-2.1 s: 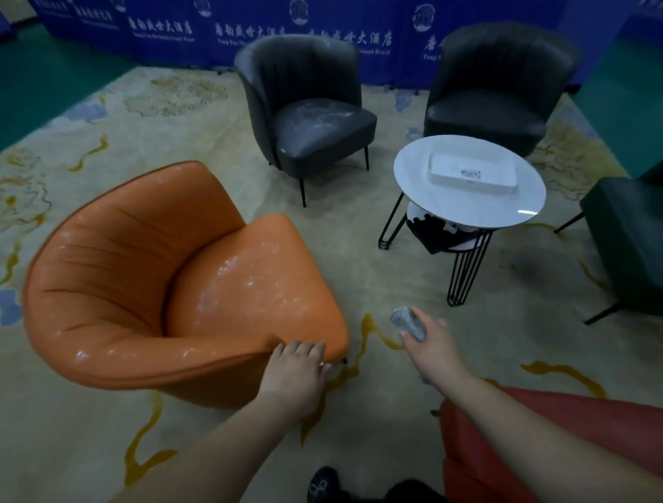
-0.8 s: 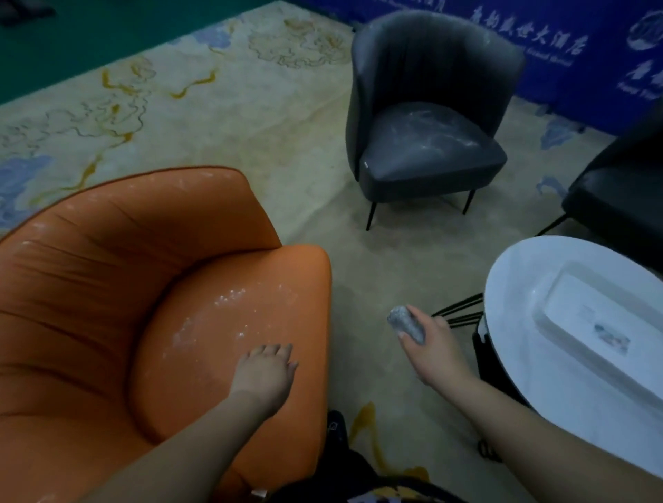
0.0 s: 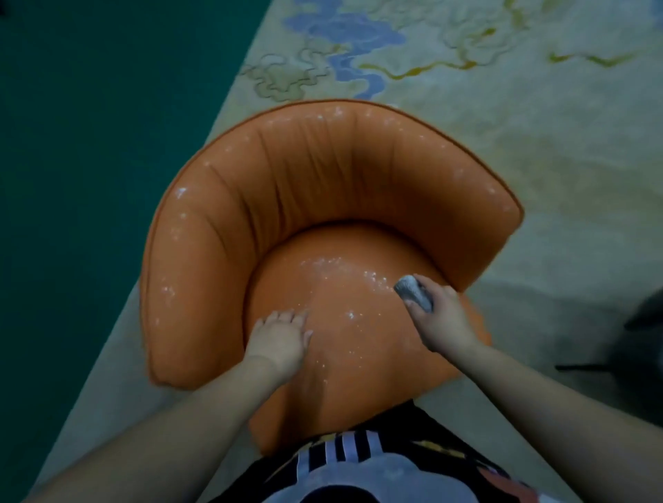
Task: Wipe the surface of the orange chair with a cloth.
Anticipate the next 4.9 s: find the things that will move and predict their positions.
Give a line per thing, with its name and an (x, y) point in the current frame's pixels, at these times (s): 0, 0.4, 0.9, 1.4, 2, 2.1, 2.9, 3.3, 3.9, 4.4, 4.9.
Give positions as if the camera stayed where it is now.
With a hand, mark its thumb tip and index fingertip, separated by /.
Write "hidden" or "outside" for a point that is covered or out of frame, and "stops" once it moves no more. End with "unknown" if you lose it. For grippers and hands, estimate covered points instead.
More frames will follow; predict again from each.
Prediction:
small grey cloth: (414, 294) (379, 291) (327, 333) (272, 346) (286, 365) (288, 366) (299, 365) (307, 363) (306, 357) (311, 357) (305, 354)
left hand: (310, 325)/(305, 303) (311, 362)/(295, 346) (287, 396)/(270, 381) (292, 405)/(267, 395) (290, 402)/(267, 394) (290, 403)/(267, 394) (294, 362)/(279, 359) (294, 368)/(287, 365) (295, 361)/(295, 363) (292, 366)/(287, 365) (276, 371)/(276, 371)
right hand: (408, 300)/(413, 275) (374, 296)/(369, 275) (323, 338)/(313, 325) (271, 353)/(262, 337) (290, 367)/(274, 362) (290, 367)/(275, 360) (295, 364)/(285, 356) (301, 356)/(294, 354) (303, 363)/(289, 339) (305, 358)/(289, 328) (303, 331)/(297, 330)

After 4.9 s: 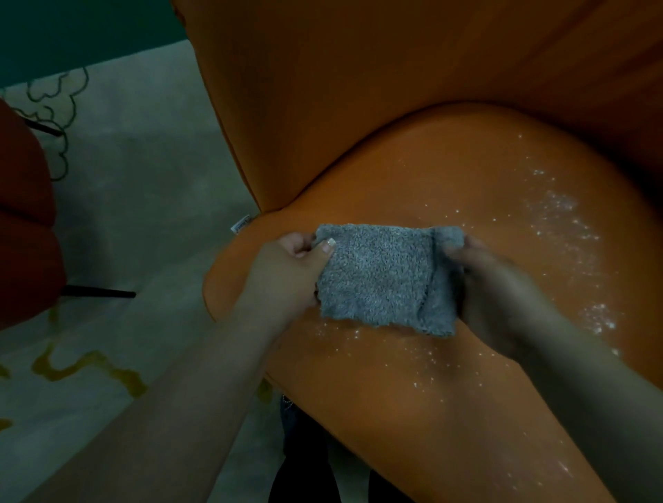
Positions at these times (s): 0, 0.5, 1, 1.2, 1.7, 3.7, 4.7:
small grey cloth: (388, 278) (400, 273) (395, 260) (400, 259) (430, 260) (332, 252) (292, 332)
left hand: (329, 240)/(326, 240) (307, 228)/(307, 235) (336, 222)/(325, 222) (359, 231)/(350, 245) (391, 221)/(389, 222) (282, 299)/(271, 255) (259, 330)/(252, 283)
right hand: (435, 248)/(421, 234) (475, 265)/(471, 244) (473, 237)/(481, 209) (455, 251)/(471, 223) (456, 242)/(473, 228) (326, 266)/(322, 235) (276, 356)/(262, 331)

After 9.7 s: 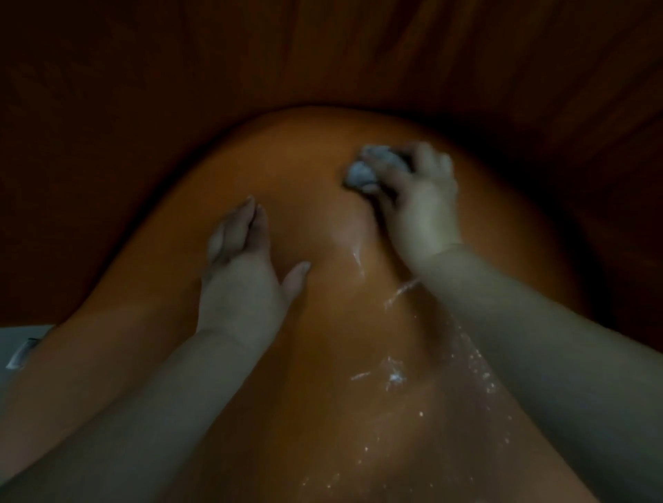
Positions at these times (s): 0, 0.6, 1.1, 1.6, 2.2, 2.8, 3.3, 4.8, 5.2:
small grey cloth: hidden hidden (375, 274) (396, 312) (426, 335) (467, 373) (544, 357) (521, 312) (519, 385)

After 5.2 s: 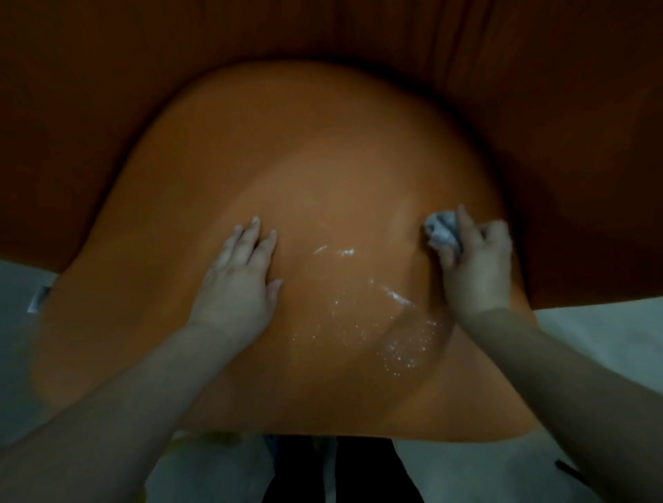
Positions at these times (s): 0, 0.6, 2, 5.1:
small grey cloth: (443, 230) (415, 255) (429, 277) (210, 197)
left hand: (278, 272)/(270, 221) (276, 284)/(270, 238) (265, 327)/(255, 282) (111, 358)/(91, 319)
right hand: (437, 239)/(459, 206) (412, 261)/(435, 228) (424, 283)/(437, 250) (208, 202)/(211, 193)

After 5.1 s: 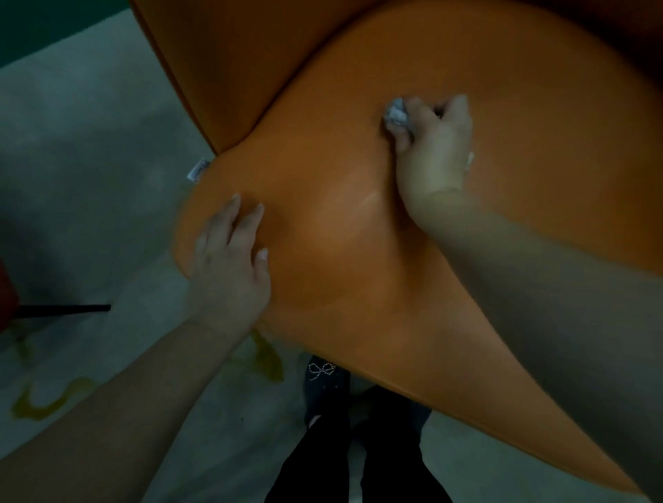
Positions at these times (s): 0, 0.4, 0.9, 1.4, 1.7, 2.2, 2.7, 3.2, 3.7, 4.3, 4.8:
small grey cloth: (402, 118) (364, 307) (661, 185) hidden hidden hidden hidden hidden hidden hidden hidden
left hand: (258, 246)/(252, 202) (252, 266)/(253, 226) (230, 247)/(229, 163) unknown
right hand: (399, 122)/(403, 114) (364, 305)/(346, 294) (658, 198)/outside unknown

